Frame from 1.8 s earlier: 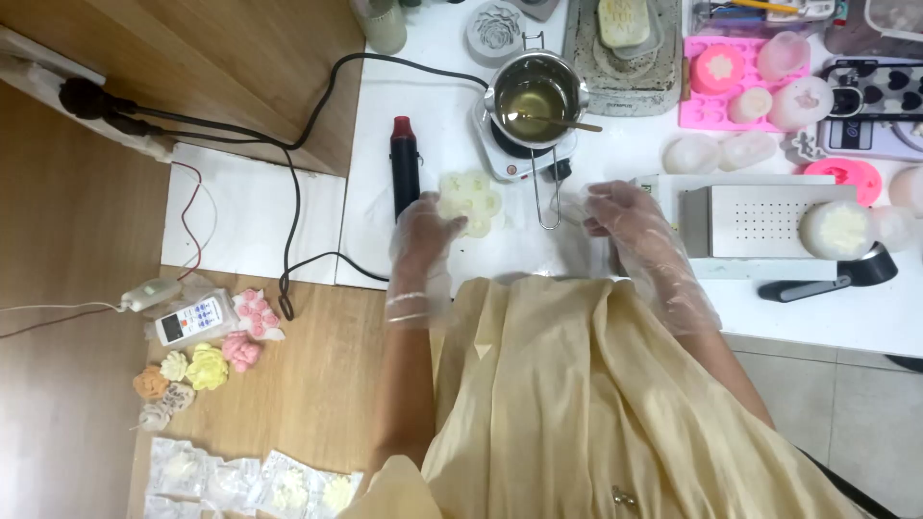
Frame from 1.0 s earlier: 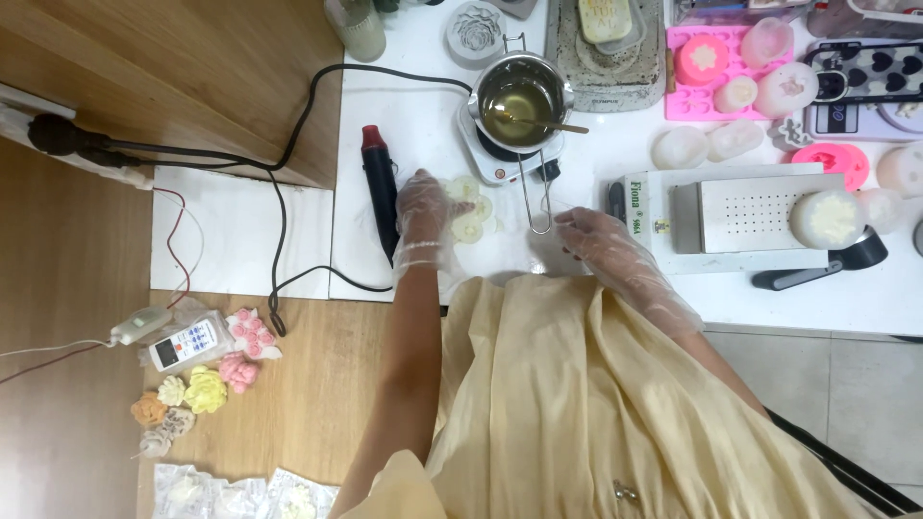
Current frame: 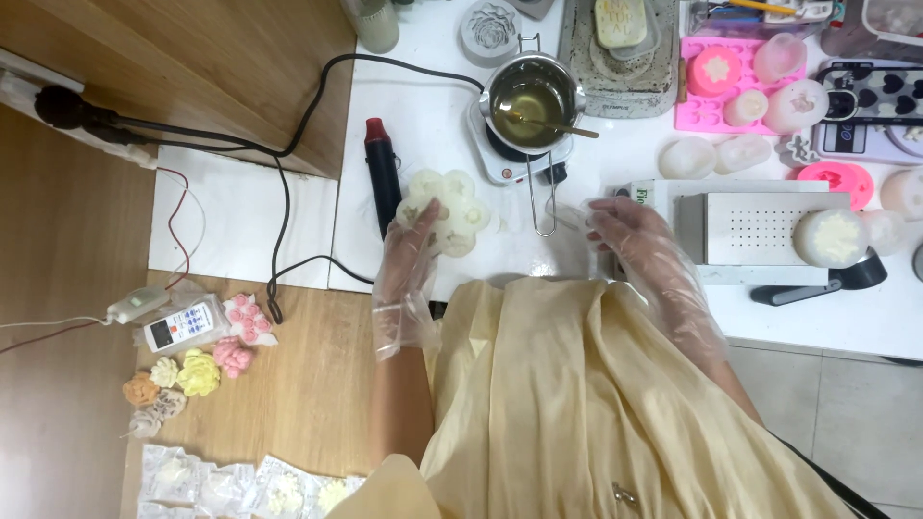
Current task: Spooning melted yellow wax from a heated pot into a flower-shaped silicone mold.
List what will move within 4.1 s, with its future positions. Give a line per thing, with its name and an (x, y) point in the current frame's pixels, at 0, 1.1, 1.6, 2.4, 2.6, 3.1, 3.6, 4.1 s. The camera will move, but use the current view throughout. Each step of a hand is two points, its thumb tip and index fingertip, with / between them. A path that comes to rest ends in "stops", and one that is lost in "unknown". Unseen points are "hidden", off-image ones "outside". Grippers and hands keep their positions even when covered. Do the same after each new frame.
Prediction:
white flower-shaped silicone mold: (441, 212) (521, 96) (440, 64) (458, 40) (459, 36) (502, 41) (511, 31) (460, 48)
long gold spoon: (554, 125) (554, 125) (554, 125) (555, 109) (569, 92) (595, 36) (591, 23) (590, 83)
left hand: (436, 204)/(444, 210) (516, 165)/(497, 115) (423, 79)/(435, 64) (440, 42)/(448, 38) (443, 40)/(449, 40) (490, 45)/(493, 38) (494, 38)/(502, 31) (444, 55)/(452, 52)
right hand: (594, 218)/(586, 210) (587, 148)/(562, 126) (646, 101)/(666, 100) (604, 95)/(601, 104) (621, 82)/(620, 87) (672, 10)/(669, 21) (659, 9)/(658, 16) (650, 60)/(642, 71)

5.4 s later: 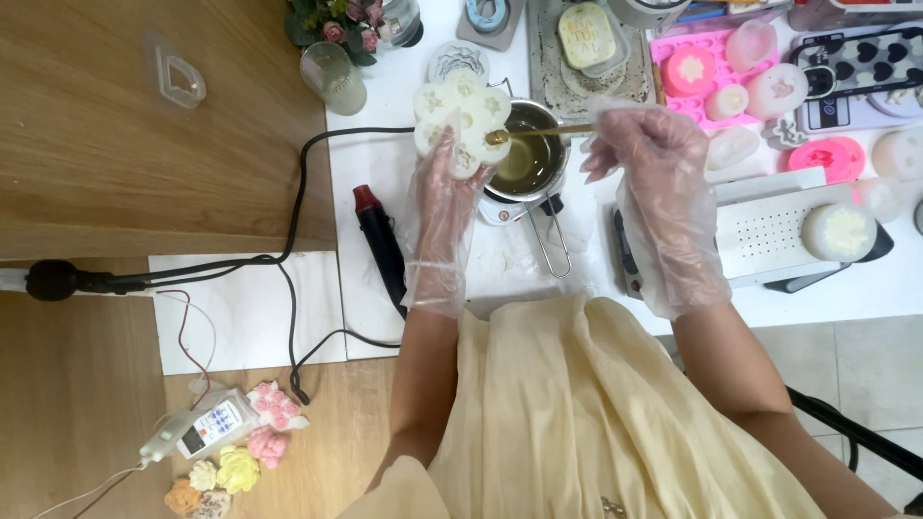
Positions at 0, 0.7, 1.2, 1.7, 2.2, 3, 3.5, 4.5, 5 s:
white flower-shaped silicone mold: (461, 123) (430, 138) (429, 146) (447, 133) (451, 129) (422, 146) (450, 139) (429, 137) (424, 136)
long gold spoon: (545, 131) (566, 139) (536, 171) (553, 125) (547, 125) (534, 163) (553, 130) (533, 163) (561, 137)
left hand: (447, 135)/(458, 121) (414, 156)/(423, 137) (415, 158)/(421, 143) (432, 145)/(442, 133) (437, 142)/(443, 127) (409, 162)/(416, 146) (439, 150)/(445, 135) (416, 152)/(421, 138) (412, 152)/(417, 136)
right hand: (610, 117)/(601, 125) (619, 127)/(608, 135) (588, 148)/(579, 155) (633, 103)/(617, 106) (616, 125)/(606, 127) (588, 143)/(577, 148) (629, 108)/(615, 111) (582, 138)/(573, 149) (626, 119)/(614, 121)

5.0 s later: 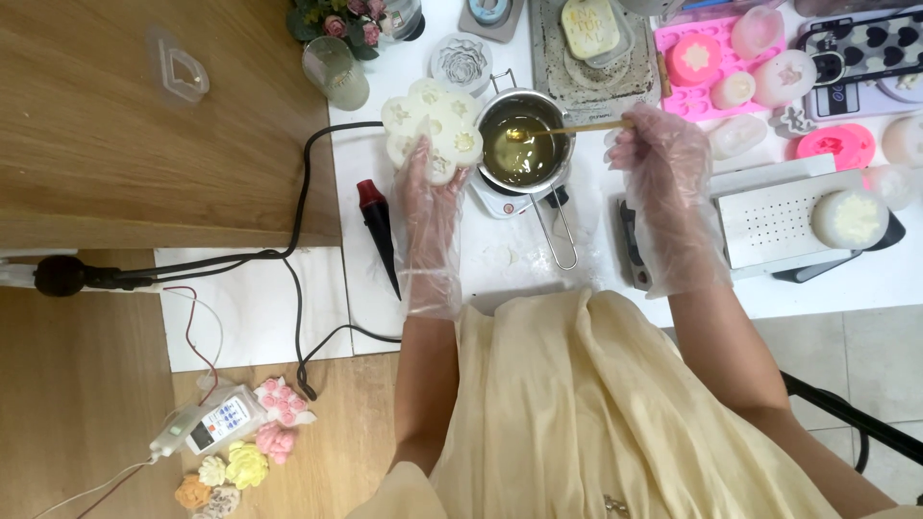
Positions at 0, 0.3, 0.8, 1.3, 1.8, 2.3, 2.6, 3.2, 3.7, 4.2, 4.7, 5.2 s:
white flower-shaped silicone mold: (433, 130) (453, 127) (446, 128) (430, 129) (442, 127) (448, 122) (445, 123) (442, 126) (455, 123) (445, 125) (435, 128) (444, 125)
long gold spoon: (571, 130) (555, 116) (578, 112) (542, 158) (567, 114) (551, 111) (565, 126) (557, 146) (548, 124) (573, 118) (541, 160) (561, 108)
left hand: (421, 145)/(426, 129) (441, 138)/(448, 123) (432, 141)/(438, 126) (417, 150)/(426, 132) (429, 141)/(435, 125) (432, 139)/(439, 120) (430, 140)/(436, 123) (429, 143)/(437, 126) (441, 139)/(448, 122) (431, 139)/(437, 122) (463, 164)/(434, 134) (431, 139)/(437, 123)
right hand: (639, 111)/(626, 114) (632, 89)/(613, 96) (653, 103)/(634, 108) (596, 133)/(586, 141) (654, 89)/(638, 95) (627, 101)/(614, 105) (626, 112)/(614, 120) (624, 128)/(612, 132) (622, 101)/(607, 105) (641, 102)/(627, 109) (594, 134)/(585, 143) (651, 77)/(634, 82)

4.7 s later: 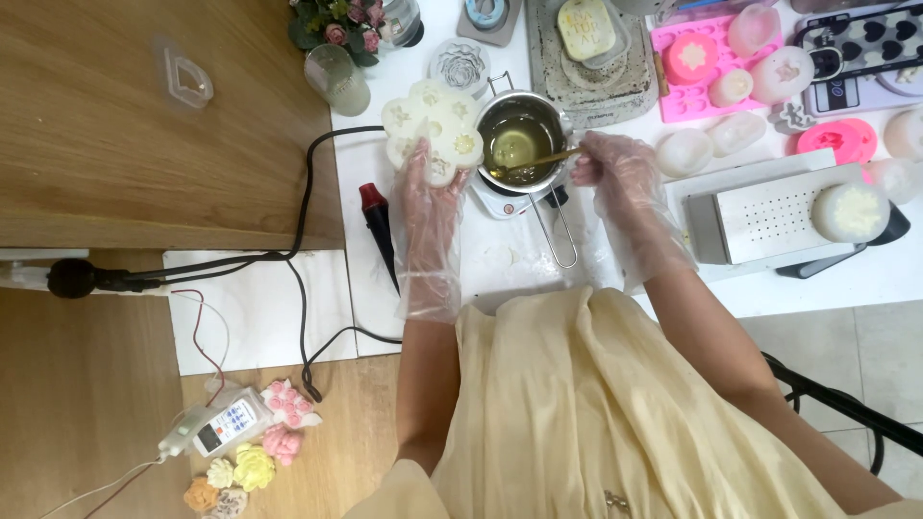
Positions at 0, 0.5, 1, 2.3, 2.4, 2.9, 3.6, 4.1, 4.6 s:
long gold spoon: (538, 161) (555, 108) (557, 109) (567, 117) (560, 113) (571, 108) (537, 158) (553, 159) (562, 135)
left hand: (461, 167)/(433, 138) (429, 142)/(435, 127) (435, 144)/(442, 127) (426, 143)/(431, 128) (430, 145)/(438, 127) (435, 146)/(441, 130) (424, 156)/(431, 137) stops
right hand: (590, 135)/(581, 144) (642, 77)/(626, 82) (639, 93)/(627, 96) (646, 87)/(632, 93) (642, 80)/(627, 85) (657, 99)/(637, 99) (538, 146)/(538, 133) (591, 119)/(580, 137) (625, 104)/(610, 113)

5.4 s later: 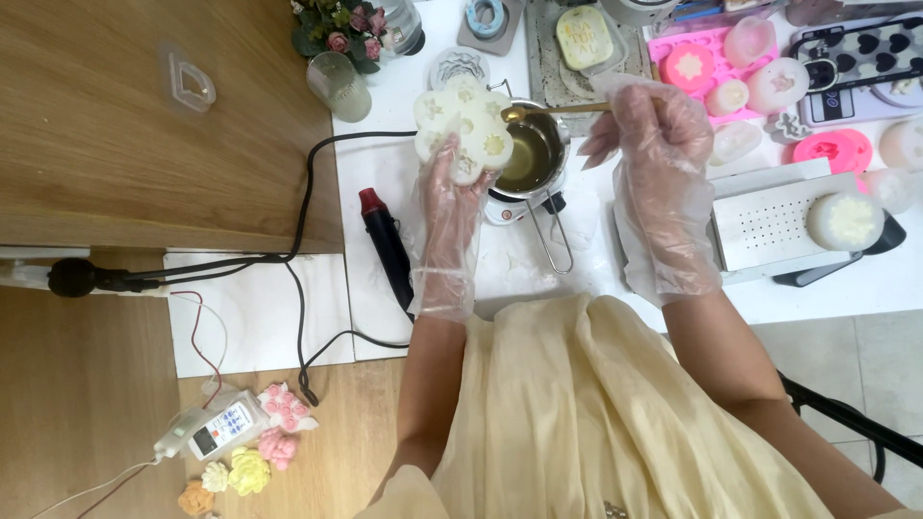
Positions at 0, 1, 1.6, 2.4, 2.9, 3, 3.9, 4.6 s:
white flower-shaped silicone mold: (463, 130) (440, 137) (462, 131) (441, 136) (435, 137) (439, 138) (457, 130) (447, 136)
long gold spoon: (560, 110) (556, 149) (549, 118) (557, 143) (553, 145) (561, 131) (578, 100) (540, 169)
left hand: (448, 143)/(455, 129) (427, 152)/(432, 138) (447, 146)/(454, 129) (429, 150)/(435, 134) (423, 153)/(427, 138) (426, 152)/(431, 136) (442, 147)/(451, 130) (431, 152)/(439, 135)
right hand: (630, 94)/(613, 96) (612, 118)/(596, 131) (624, 81)/(605, 95) (593, 114)/(581, 134) (614, 117)/(598, 122) (626, 99)/(609, 110) (661, 83)/(636, 91) (589, 131)/(577, 149)

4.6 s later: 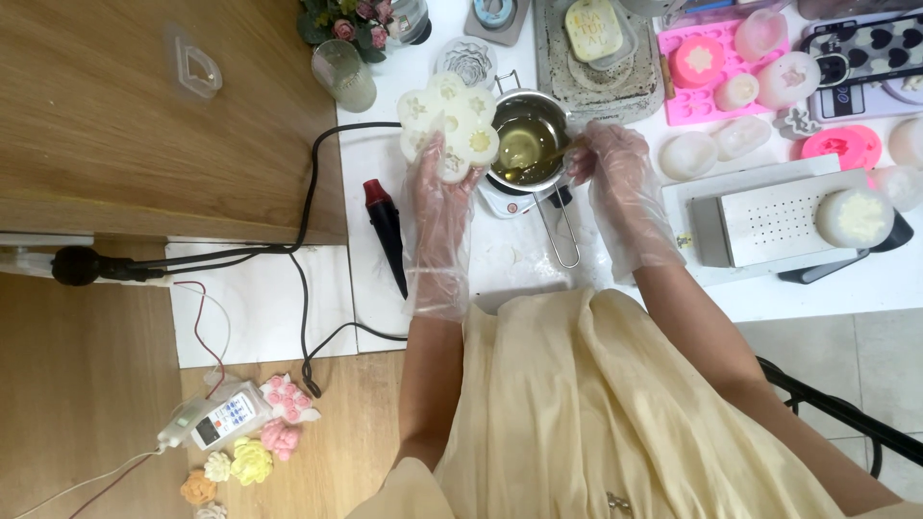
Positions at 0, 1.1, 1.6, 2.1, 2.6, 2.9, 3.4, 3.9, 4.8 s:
white flower-shaped silicone mold: (448, 127) (464, 122) (440, 128) (435, 132) (444, 134) (462, 130) (468, 125) (452, 131) (446, 132)
long gold spoon: (542, 161) (545, 121) (562, 133) (541, 156) (565, 120) (548, 121) (549, 122) (582, 116) (570, 122)
left hand: (433, 143)/(440, 126) (448, 138)/(460, 122) (425, 144)/(433, 128) (421, 151)/(429, 133) (430, 150)/(436, 133) (448, 144)/(455, 129) (453, 140)/(460, 124) (435, 146)/(444, 127) (432, 150)/(436, 132)
right hand: (593, 123)/(580, 142) (607, 103)/(590, 111) (622, 105)/(607, 116) (592, 120)/(580, 136) (640, 89)/(619, 99) (630, 83)/(604, 100) (613, 107)/(599, 120) (655, 86)/(637, 96) (645, 95)/(624, 105)

